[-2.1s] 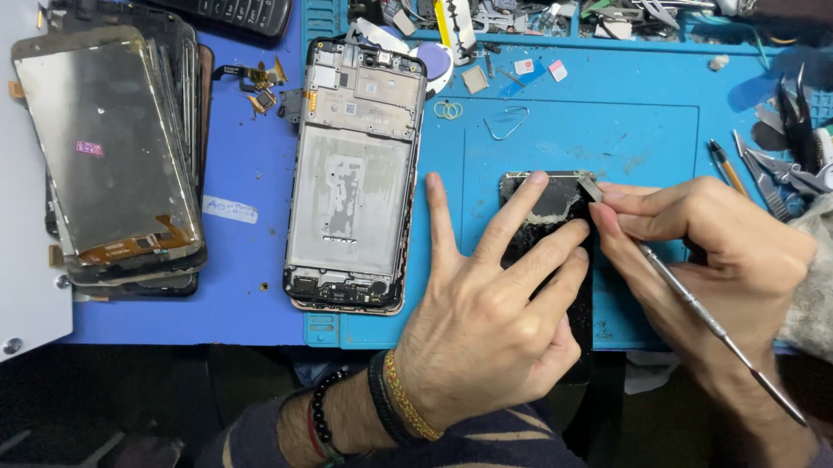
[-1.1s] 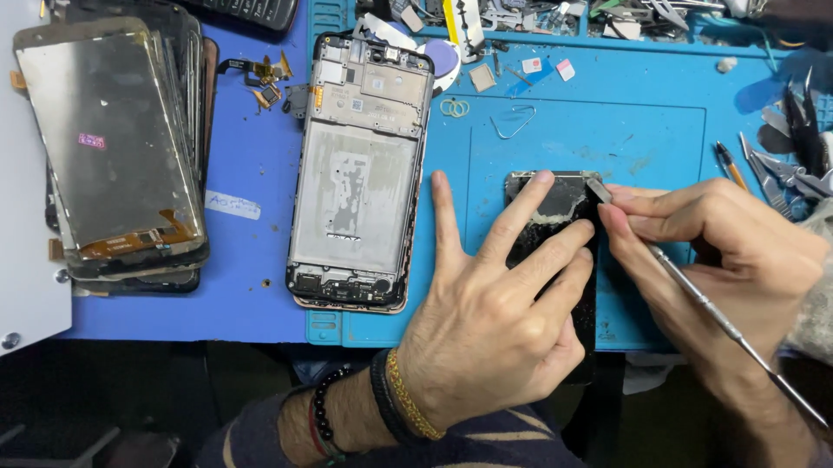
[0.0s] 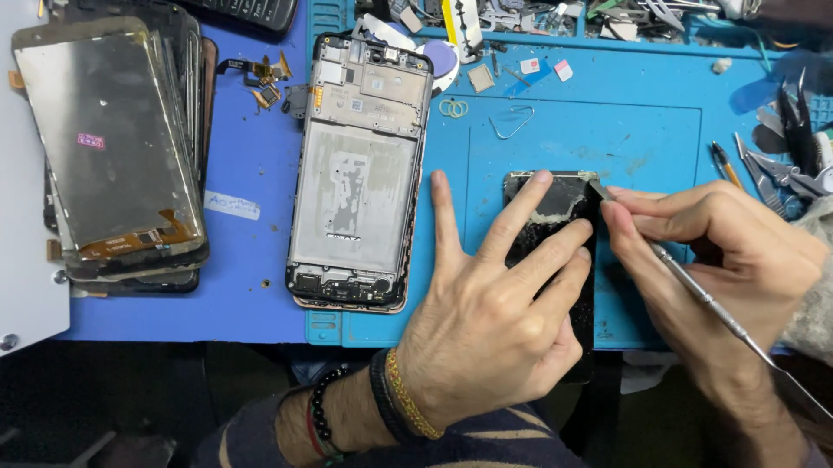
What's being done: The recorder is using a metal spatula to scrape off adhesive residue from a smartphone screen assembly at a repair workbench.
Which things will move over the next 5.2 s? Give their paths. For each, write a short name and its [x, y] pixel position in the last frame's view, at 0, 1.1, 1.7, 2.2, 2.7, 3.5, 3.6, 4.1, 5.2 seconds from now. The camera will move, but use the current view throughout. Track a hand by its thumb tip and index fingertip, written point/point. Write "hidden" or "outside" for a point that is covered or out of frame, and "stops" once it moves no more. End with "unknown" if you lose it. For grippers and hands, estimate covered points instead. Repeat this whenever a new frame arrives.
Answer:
metal spatula: [711, 300] [697, 312] [704, 321] [703, 309] [687, 307] [705, 307] [748, 281] [747, 257] [741, 228]
left hand: [562, 326]/[575, 262] [560, 331]/[573, 262] [557, 328]/[572, 265] [561, 332]/[573, 263] [560, 333]/[571, 264] [557, 336]/[568, 268] [554, 333]/[568, 268] [565, 313]/[565, 267] [593, 344]/[578, 267]
right hand: [610, 208]/[647, 223] [604, 213]/[639, 239] [616, 223]/[646, 246] [605, 214]/[640, 229] [596, 212]/[628, 223] [611, 214]/[651, 238] [651, 196]/[693, 220] [661, 228]/[682, 243] [678, 222]/[697, 224]

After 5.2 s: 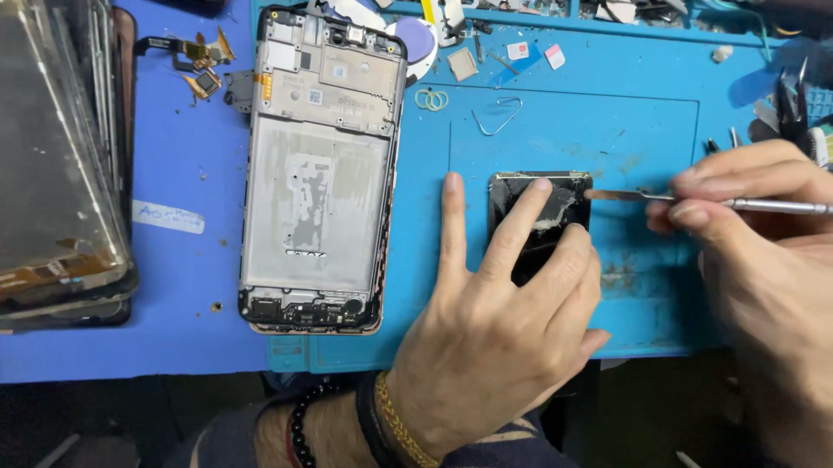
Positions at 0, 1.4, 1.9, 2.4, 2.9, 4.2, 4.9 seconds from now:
metal spatula: [761, 205] [744, 204] [741, 202] [736, 203] [741, 207] [741, 215] [746, 205]
left hand: [599, 341]/[583, 257] [600, 319]/[563, 249] [600, 318]/[565, 255] [594, 327]/[569, 252] [595, 325]/[566, 251] [594, 320]/[573, 248] [591, 313]/[567, 256]
right hand: [689, 199]/[710, 202] [648, 182]/[684, 189] [642, 181]/[689, 186] [639, 188]/[682, 195] [642, 188]/[687, 208] [634, 181]/[686, 200] [650, 177]/[693, 191]

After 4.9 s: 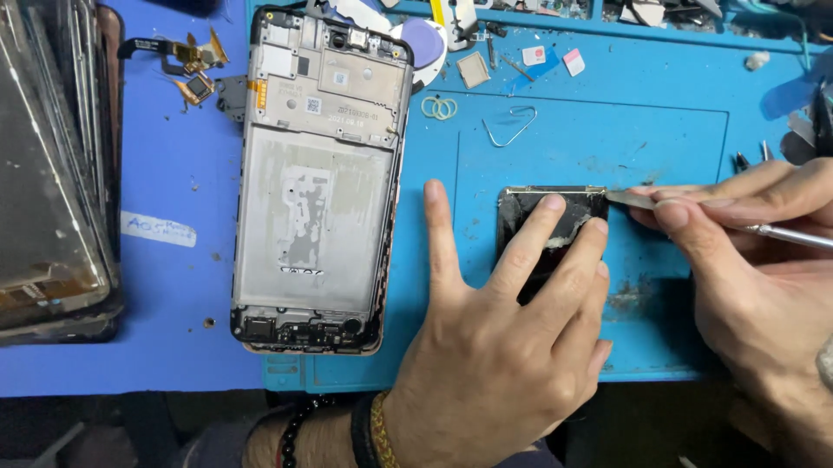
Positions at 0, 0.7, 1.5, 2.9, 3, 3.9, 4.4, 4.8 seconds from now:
metal spatula: [781, 234] [780, 238] [771, 231] [759, 224] [762, 229] [781, 246] [798, 245] [800, 262]
left hand: [605, 343]/[582, 282] [604, 322]/[577, 279] [601, 322]/[580, 280] [601, 324]/[580, 277] [600, 321]/[580, 277] [600, 346]/[593, 276] [602, 331]/[597, 272] [594, 351]/[594, 290]
right hand: [674, 196]/[722, 215] [679, 203]/[722, 219] [666, 200]/[716, 215] [649, 191]/[701, 210] [654, 194]/[708, 212] [649, 204]/[705, 232] [643, 202]/[679, 224] [656, 218]/[688, 239]

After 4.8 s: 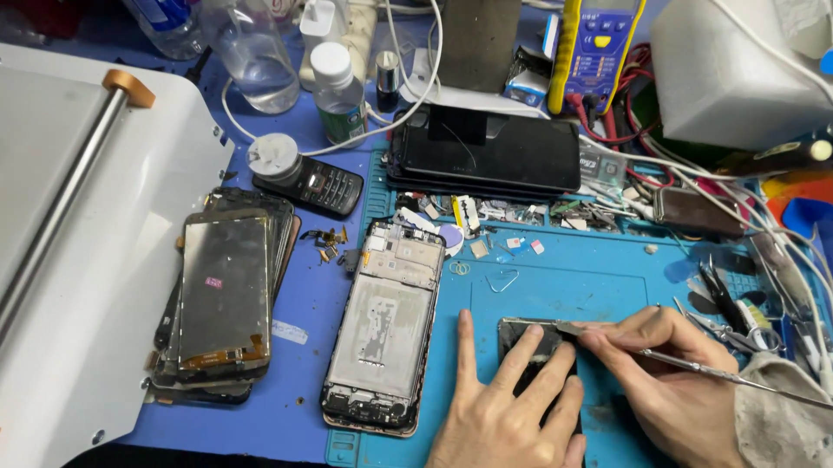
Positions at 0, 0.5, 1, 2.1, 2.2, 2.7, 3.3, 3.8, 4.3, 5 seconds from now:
metal spatula: [690, 367] [658, 361] [651, 360] [648, 358] [647, 358] [645, 359] [645, 366] [668, 341] [693, 385] [676, 362]
left hand: [578, 440]/[566, 386] [568, 429]/[555, 375] [557, 397]/[544, 373] [556, 393]/[545, 378] [555, 394]/[546, 379] [556, 397]/[548, 373] [556, 400]/[549, 372] [571, 429]/[557, 368] [576, 429]/[560, 370] outside/[553, 370]
right hand: [600, 340]/[622, 353] [586, 337]/[624, 355] [582, 336]/[618, 348] [585, 339]/[616, 346] [585, 341]/[614, 346] [579, 336]/[612, 345] [580, 344]/[613, 351] [608, 321]/[637, 323] [625, 369]/[655, 360] [613, 341]/[647, 351]

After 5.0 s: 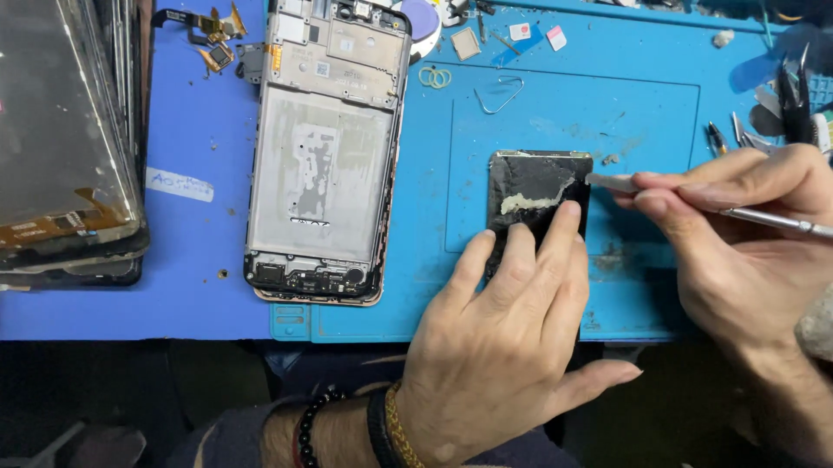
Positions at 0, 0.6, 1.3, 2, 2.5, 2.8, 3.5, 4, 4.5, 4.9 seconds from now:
metal spatula: [752, 216] [728, 220] [733, 222] [722, 220] [721, 221] [721, 223] [725, 228] [725, 222] [725, 224] [730, 230]
left hand: [637, 370]/[570, 235] [599, 355]/[566, 273] [594, 352]/[574, 264] [594, 345]/[572, 262] [592, 347]/[574, 260] [595, 347]/[572, 268] [592, 345]/[574, 258] stops
right hand: [656, 188]/[709, 200] [632, 195]/[684, 203] [636, 190]/[696, 205] [631, 195]/[682, 206] [626, 195]/[679, 208] [628, 196]/[681, 208] [628, 199]/[683, 211] [629, 195]/[681, 211] [623, 190]/[678, 210] [632, 195]/[687, 218]

